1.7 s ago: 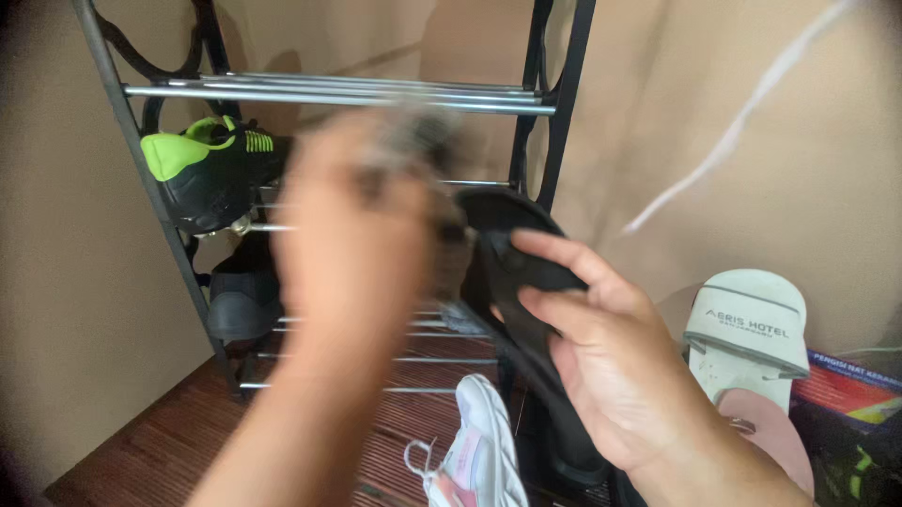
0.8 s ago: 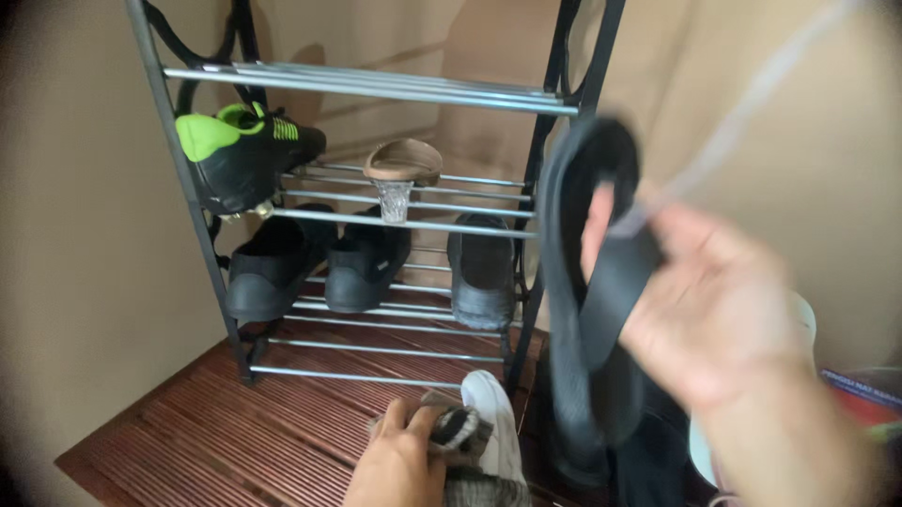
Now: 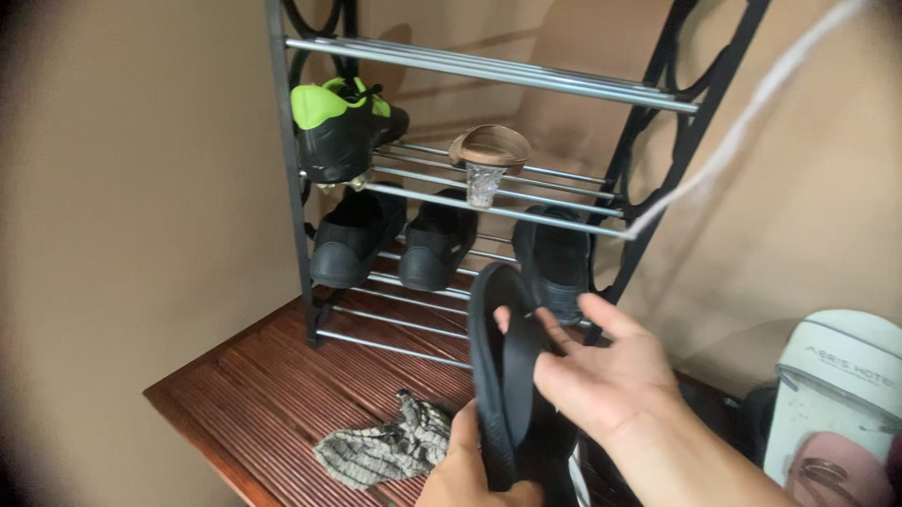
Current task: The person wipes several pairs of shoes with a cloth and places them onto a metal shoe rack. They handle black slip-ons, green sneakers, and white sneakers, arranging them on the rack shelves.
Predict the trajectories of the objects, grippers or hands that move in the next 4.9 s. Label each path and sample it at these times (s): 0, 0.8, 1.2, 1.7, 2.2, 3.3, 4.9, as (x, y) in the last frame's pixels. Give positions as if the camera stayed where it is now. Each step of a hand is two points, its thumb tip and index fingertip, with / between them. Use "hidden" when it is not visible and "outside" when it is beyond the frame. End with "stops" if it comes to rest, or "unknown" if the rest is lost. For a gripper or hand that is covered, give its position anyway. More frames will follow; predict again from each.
black flip-flop: (514, 387) (409, 334) (438, 318) (476, 307) (476, 312) (486, 326) (486, 326)
grey checked cloth: (388, 444) (388, 444) (388, 444) (388, 444) (388, 444) (387, 405) (547, 317)
white and pink sneaker: (524, 448) (524, 448) (524, 448) (524, 448) (517, 461) (556, 462) (643, 340)
left hand: (521, 482)/(474, 408) (409, 361)/(419, 378) (430, 336)/(425, 339) (471, 342)/(459, 330) (471, 349)/(466, 337) (382, 434)/(351, 411) (535, 359)/(524, 312)
right hand: (576, 298)/(528, 306) (491, 419)/(492, 388) (485, 443)/(481, 400) (483, 445)/(484, 410) (481, 445)/(482, 411) (583, 504)/(602, 438) (729, 337)/(712, 277)

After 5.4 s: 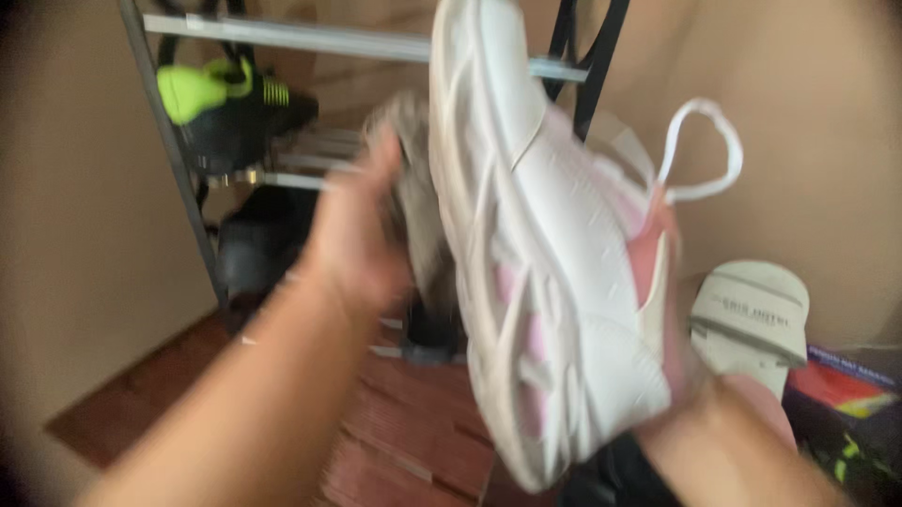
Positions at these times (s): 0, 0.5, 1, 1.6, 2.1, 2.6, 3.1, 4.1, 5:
grey checked cloth: (411, 197) (385, 179) (410, 423) stops
white and pink sneaker: (550, 253) (544, 363) (525, 303) (515, 235) (490, 189) (477, 176) (433, 158) (416, 145) (438, 154)
tan sandal with clear heel: (390, 154) (390, 154) (390, 154) (390, 154) (390, 154) (399, 137) (379, 142) (333, 155) (333, 155)
black and neon green soccer shoe: (853, 458) (853, 458) hidden hidden hidden hidden hidden hidden outside
left hand: (393, 139)/(450, 131) (386, 208)/(378, 201) (412, 368)/(390, 343) (520, 250)/(494, 197) (495, 227)/(463, 157) (403, 175)/(419, 130) (362, 162)/(367, 120) (440, 216)/(413, 123) outside/(806, 493)
right hand: (609, 314)/(588, 284) (614, 344)/(589, 334) (602, 301)/(578, 292) (568, 217)/(536, 207) (486, 181)/(543, 159) (456, 192)/(517, 154) (420, 157)/(475, 135) (449, 221)/(457, 187) outside

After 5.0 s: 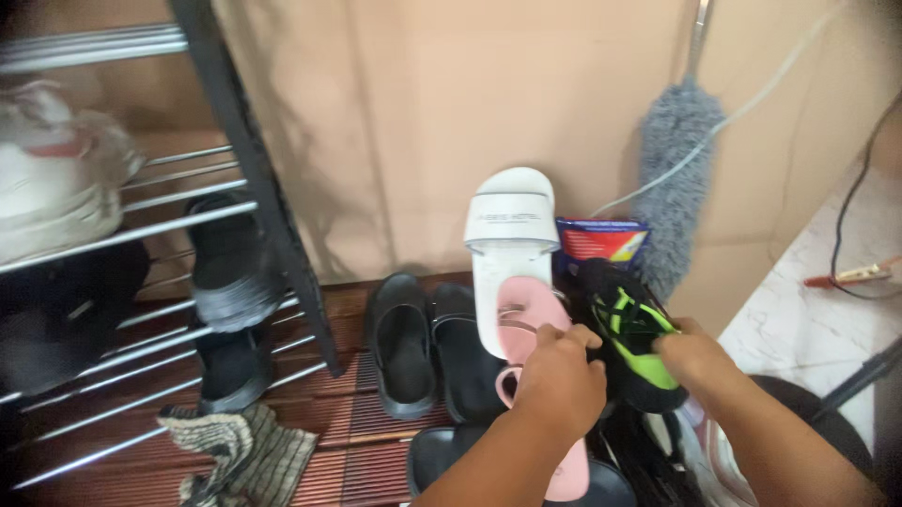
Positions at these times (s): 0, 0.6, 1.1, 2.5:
black and neon green soccer shoe: (631, 331) (470, 211) (407, 321) (393, 313)
white and pink sneaker: (719, 458) (719, 458) (719, 458) (709, 401)
left hand: (597, 363)/(590, 333) (478, 264)/(429, 246) (408, 327)/(385, 335) (693, 403)/(654, 358)
right hand: (656, 335)/(665, 318) (506, 264)/(510, 223) (430, 343)/(435, 315) (667, 349)/(665, 369)

